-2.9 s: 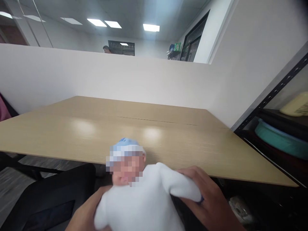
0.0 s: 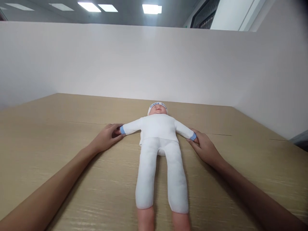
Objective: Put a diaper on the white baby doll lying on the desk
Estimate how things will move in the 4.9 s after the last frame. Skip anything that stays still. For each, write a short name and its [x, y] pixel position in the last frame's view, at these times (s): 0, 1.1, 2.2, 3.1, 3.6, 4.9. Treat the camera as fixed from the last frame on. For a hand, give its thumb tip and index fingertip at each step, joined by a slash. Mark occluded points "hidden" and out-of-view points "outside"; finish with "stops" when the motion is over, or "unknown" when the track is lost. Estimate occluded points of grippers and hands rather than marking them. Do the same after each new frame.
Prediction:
baby doll in white outfit: [159, 136] [161, 133] [160, 133] [158, 130] stops
left hand: [124, 135]/[124, 127] [127, 133]/[128, 126] [125, 134]/[126, 127] [118, 135]/[119, 132] [115, 139]/[115, 128] [118, 137]/[118, 131]
right hand: [189, 140]/[188, 131] [188, 137]/[189, 136] [188, 139]/[189, 135] [197, 143]/[198, 135] [198, 145]/[199, 137] [199, 145]/[201, 139]

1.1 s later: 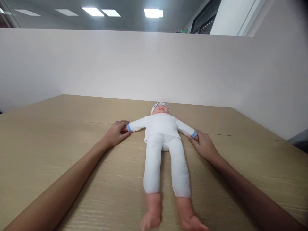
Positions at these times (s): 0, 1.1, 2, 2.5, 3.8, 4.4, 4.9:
left hand: [131, 132]/[131, 125] [129, 133]/[129, 127] [122, 134]/[123, 131] [119, 137]/[119, 127] [122, 136]/[121, 131] [123, 130]/[121, 130] [123, 129]/[121, 129]
right hand: [188, 136]/[190, 135] [189, 138]/[189, 135] [197, 142]/[198, 135] [199, 144]/[199, 136] [199, 144]/[201, 138] [203, 139]/[202, 137] [203, 139]/[201, 137]

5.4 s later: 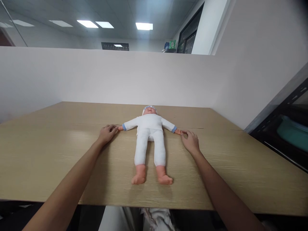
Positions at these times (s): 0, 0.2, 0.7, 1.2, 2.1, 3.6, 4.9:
left hand: [118, 128]/[118, 129] [117, 127]/[117, 128] [118, 127]/[117, 128] [118, 126]/[117, 128] [118, 126]/[117, 128] [118, 126]/[118, 129] [112, 124]/[115, 127]

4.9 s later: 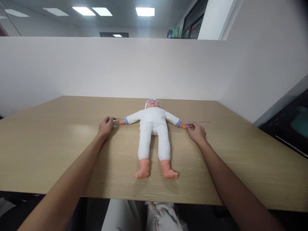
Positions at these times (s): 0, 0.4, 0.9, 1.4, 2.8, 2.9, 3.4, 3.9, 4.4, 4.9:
left hand: [113, 118]/[116, 120] [113, 118]/[116, 120] [113, 118]/[116, 120] [113, 118]/[116, 121] [128, 122]/[125, 119] [129, 123]/[126, 121] [128, 124]/[126, 119] [128, 123]/[126, 120] [128, 123]/[126, 120] [127, 124]/[125, 117]

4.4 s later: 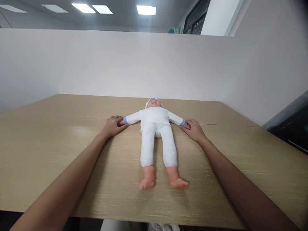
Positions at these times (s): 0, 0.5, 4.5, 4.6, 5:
white disposable diaper: [164, 227] [164, 227] [156, 212] [157, 214] [158, 215]
right hand: [180, 126]/[183, 126] [181, 127]/[188, 123] outside/[147, 207] outside/[148, 206] outside/[148, 205]

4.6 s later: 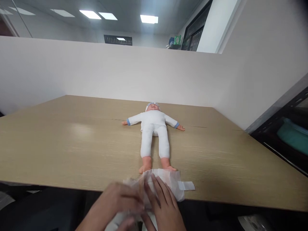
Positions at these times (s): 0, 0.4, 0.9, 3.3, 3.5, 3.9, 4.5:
white disposable diaper: [152, 197] [153, 197] [154, 190] [152, 150] stops
left hand: [132, 195]/[143, 194] [143, 164]/[170, 158] [162, 156]/[170, 154] [159, 143]/[166, 138] [156, 146]/[163, 134] [136, 148]/[145, 147] [133, 152]/[144, 148]
right hand: [144, 210]/[145, 184] [144, 210]/[145, 185] [148, 199]/[147, 175] [162, 140]/[160, 128] [164, 139]/[159, 129] [170, 144]/[164, 142] [170, 145]/[163, 144]

